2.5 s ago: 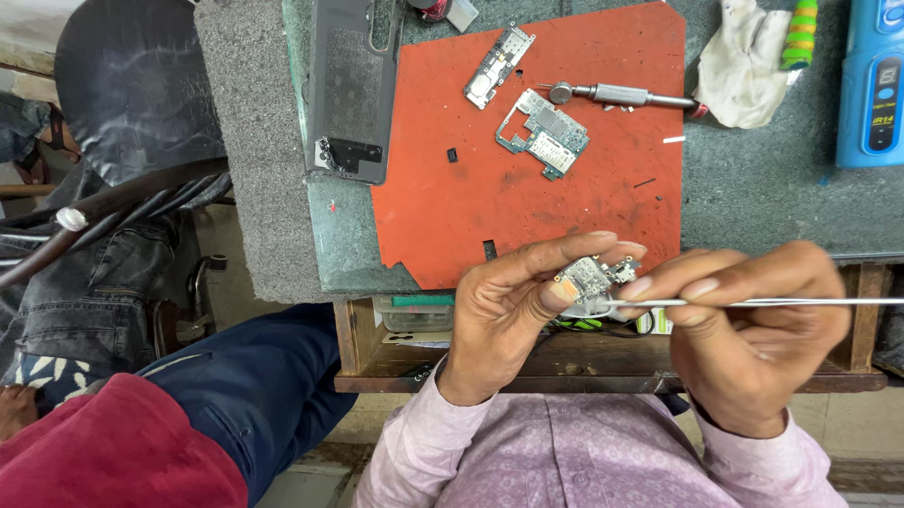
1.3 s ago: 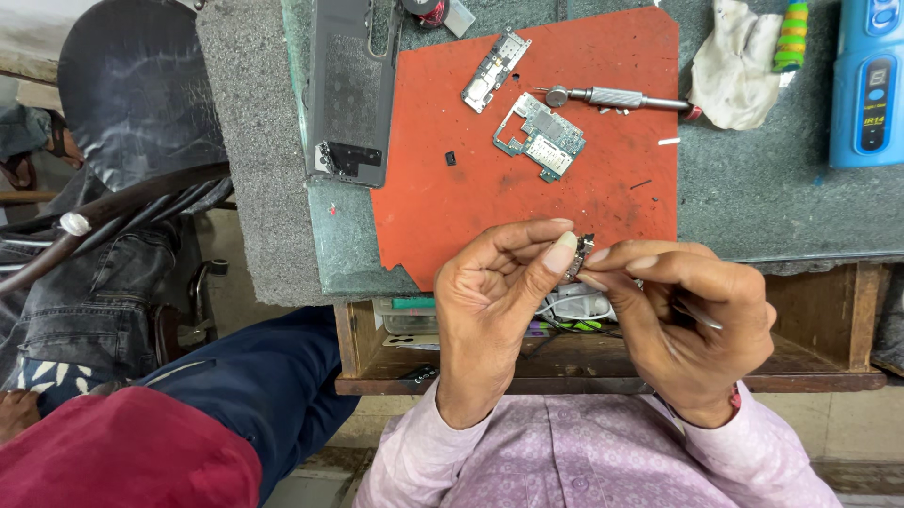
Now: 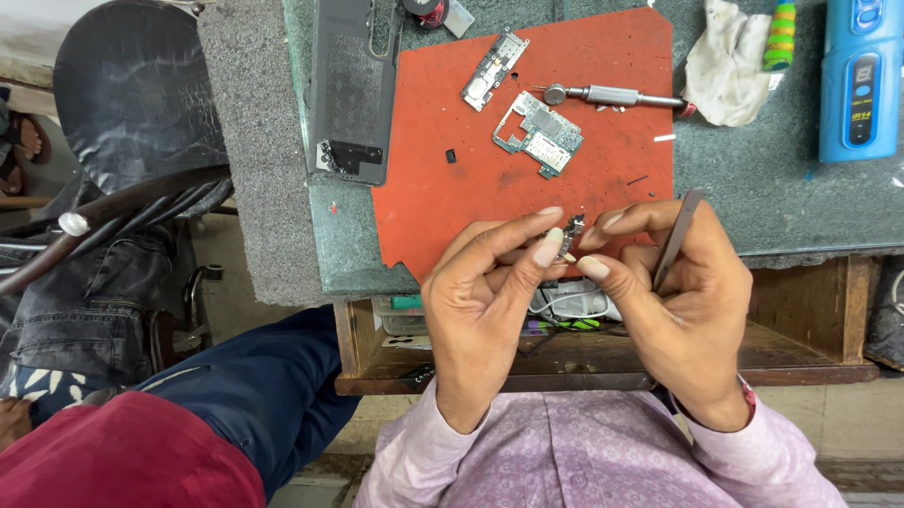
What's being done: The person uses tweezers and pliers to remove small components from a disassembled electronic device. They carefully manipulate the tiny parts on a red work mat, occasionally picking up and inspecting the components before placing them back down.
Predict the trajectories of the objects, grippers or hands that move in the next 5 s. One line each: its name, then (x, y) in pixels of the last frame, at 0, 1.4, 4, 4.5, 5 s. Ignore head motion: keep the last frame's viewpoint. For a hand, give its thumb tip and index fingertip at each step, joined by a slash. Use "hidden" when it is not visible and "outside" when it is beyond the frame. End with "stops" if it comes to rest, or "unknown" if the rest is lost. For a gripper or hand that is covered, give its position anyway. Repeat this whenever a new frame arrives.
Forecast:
small circuit board with orange patch: (569, 238) (595, 236) (502, 199) (513, 210) (557, 238)
metal tweezers: (675, 240) (669, 233) (622, 158) stops
blue-handled cutting pliers: hidden hidden hidden (872, 411) (629, 274)
left hand: (549, 249)/(552, 214) (579, 256)/(580, 228) (500, 214)/(486, 184) (501, 223)/(503, 195) (534, 250)/(537, 221)
right hand: (596, 262)/(622, 228) (607, 251)/(674, 234) unknown

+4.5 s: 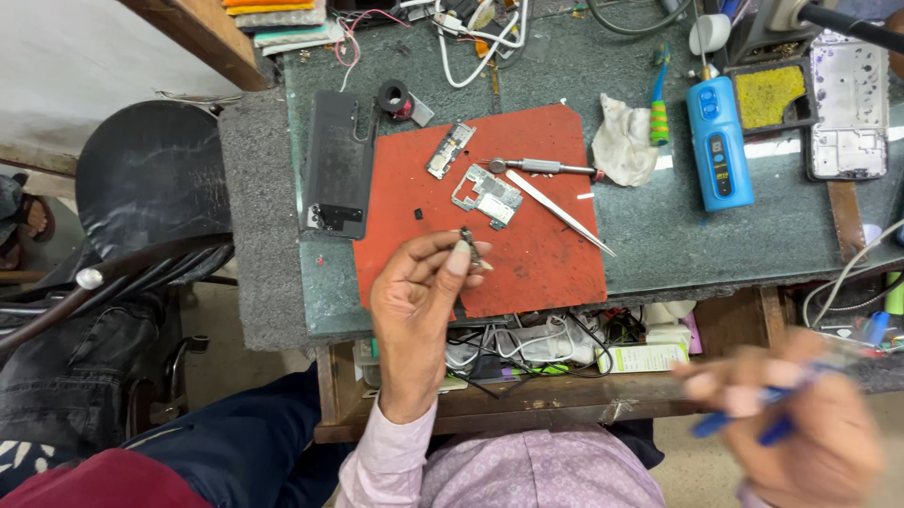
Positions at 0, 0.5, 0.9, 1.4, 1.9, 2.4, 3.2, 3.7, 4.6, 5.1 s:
small circuit board with orange patch: (470, 248) (502, 264) (501, 260) (496, 257) (494, 257) (497, 267) (454, 259) (449, 272) (459, 288) (459, 288)
blue-handled cutting pliers: (770, 402) (553, 291) (538, 295) (531, 297) (536, 289) (540, 292) (541, 289) (552, 272) (616, 219) (603, 211)
left hand: (461, 257)/(462, 238) (485, 273)/(488, 253) (486, 271)/(487, 256) (487, 271)/(483, 252) (502, 287)/(480, 232) (503, 286)/(481, 252) (456, 280)/(438, 246) (430, 288)/(452, 252) (428, 299)/(463, 274) (427, 297)/(465, 273)
right hand: (819, 385)/(783, 391) (536, 289)/(537, 264) (520, 295)/(523, 274) (517, 294)/(533, 292) (520, 289)/(540, 289) (523, 297)/(537, 288) (521, 289)/(541, 295) (548, 264)/(538, 218) (604, 232)/(640, 207) (567, 257)/(591, 239)

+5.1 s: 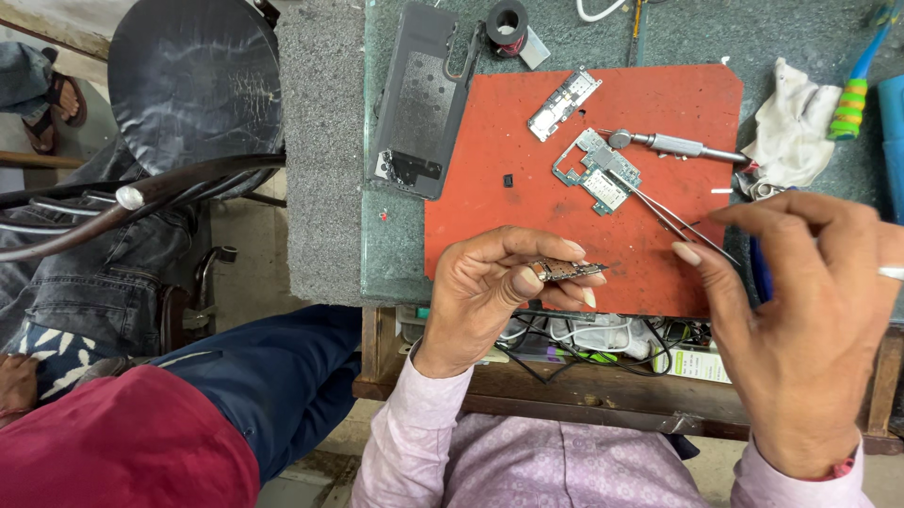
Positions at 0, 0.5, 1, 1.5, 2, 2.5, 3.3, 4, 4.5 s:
small circuit board with orange patch: (568, 270) (563, 271) (585, 247) (617, 272) (630, 286) (633, 293) (635, 299) (637, 305) (641, 311)
metal tweezers: (671, 216) (671, 217) (701, 199) (840, 278) (813, 300) (805, 308) (803, 317) (800, 321) (796, 332)
left hand: (531, 276)/(572, 251) (526, 276)/(567, 254) (576, 279)/(576, 227) (610, 301)/(605, 244) (621, 314)/(618, 261) (621, 317)/(617, 269) (623, 325)/(618, 279) (626, 331)/(625, 281) (628, 338)/(627, 291)
right hand: (697, 251)/(740, 237) (698, 240)/(716, 244) (740, 240)/(740, 230) (794, 278)/(815, 279) (725, 302)/(780, 281) (709, 308)/(750, 296) (711, 312)/(751, 302) (708, 315)/(747, 307) (709, 325)/(751, 320)

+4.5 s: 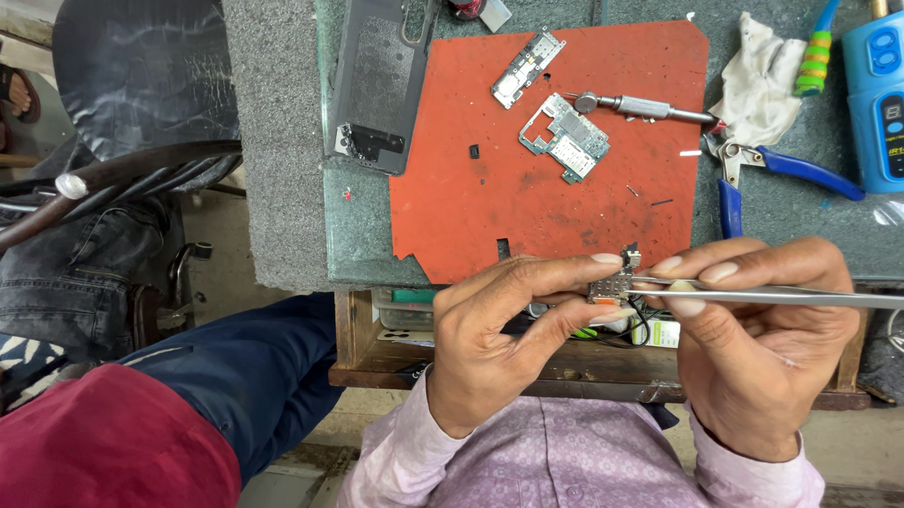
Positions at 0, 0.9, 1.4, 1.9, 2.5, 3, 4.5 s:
small circuit board with orange patch: (613, 282) (616, 293) (621, 296) (610, 280) (615, 280) (605, 274) (462, 136)
metal tweezers: (770, 295) (768, 305) (768, 297) (774, 335) (757, 348) (757, 301) (685, 123)
left hand: (601, 311)/(598, 262) (605, 321)/(602, 273) (604, 319)/(606, 280) (591, 298)/(589, 257) (584, 294)/(587, 268) (585, 309)/(591, 245) (467, 154)/(444, 101)
right hand: (684, 294)/(726, 286) (690, 300)/(726, 292) (691, 300)/(724, 292) (694, 294)/(742, 299) (691, 291)/(732, 295) (679, 282)/(719, 281) (624, 185)/(597, 161)

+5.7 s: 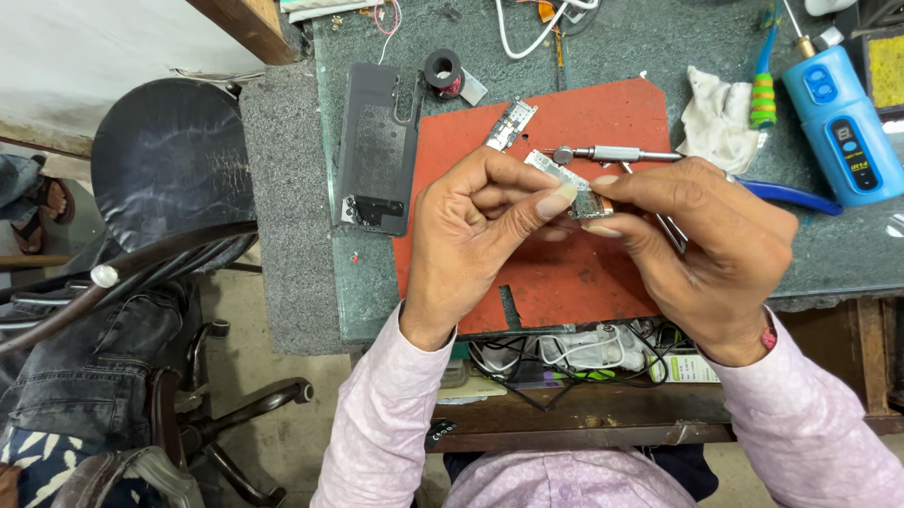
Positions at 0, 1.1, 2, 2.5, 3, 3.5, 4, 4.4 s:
small circuit board with orange patch: (588, 203) (557, 266) (492, 372) (614, 296) (619, 288) (617, 289) stops
left hand: (550, 199)/(548, 188) (525, 279)/(523, 266) (489, 390)/(471, 369) (582, 309)/(588, 289) (592, 298)/(597, 276) (589, 302)/(594, 282) (586, 306)/(594, 286) (582, 306)/(590, 287)
right hand: (592, 212)/(615, 181) (572, 264)/(578, 243) (514, 363)/(502, 340) (625, 301)/(627, 280) (632, 293)/(637, 273) (632, 294)/(634, 276) (627, 297)/(631, 276) (627, 299)/(631, 281)

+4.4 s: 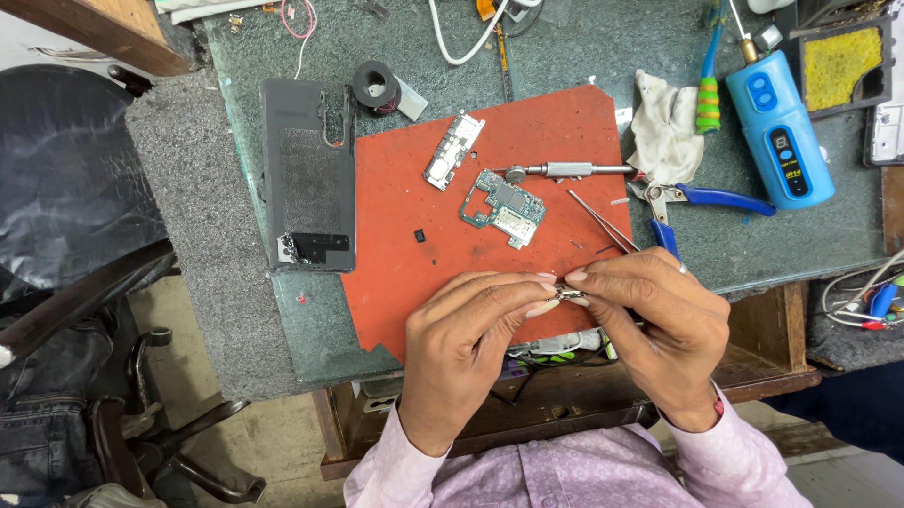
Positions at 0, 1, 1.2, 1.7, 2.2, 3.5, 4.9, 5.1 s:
small circuit board with orange patch: (566, 291) (565, 292) (564, 293) (551, 305) (561, 326) (581, 335) (548, 316) (537, 299)
left hand: (535, 307)/(542, 288) (534, 302)/(537, 288) (534, 299)/(536, 287) (526, 299)/(527, 278) (526, 321)/(533, 296) (607, 443)/(643, 457) (532, 325)/(528, 301) (521, 314)/(517, 292)
right hand: (579, 290)/(584, 274) (580, 298)/(584, 278) (576, 300)/(583, 277) (552, 323)/(568, 281) (558, 344)/(586, 305) (573, 356)/(604, 314) (593, 337)/(620, 306) (642, 289)/(663, 256)

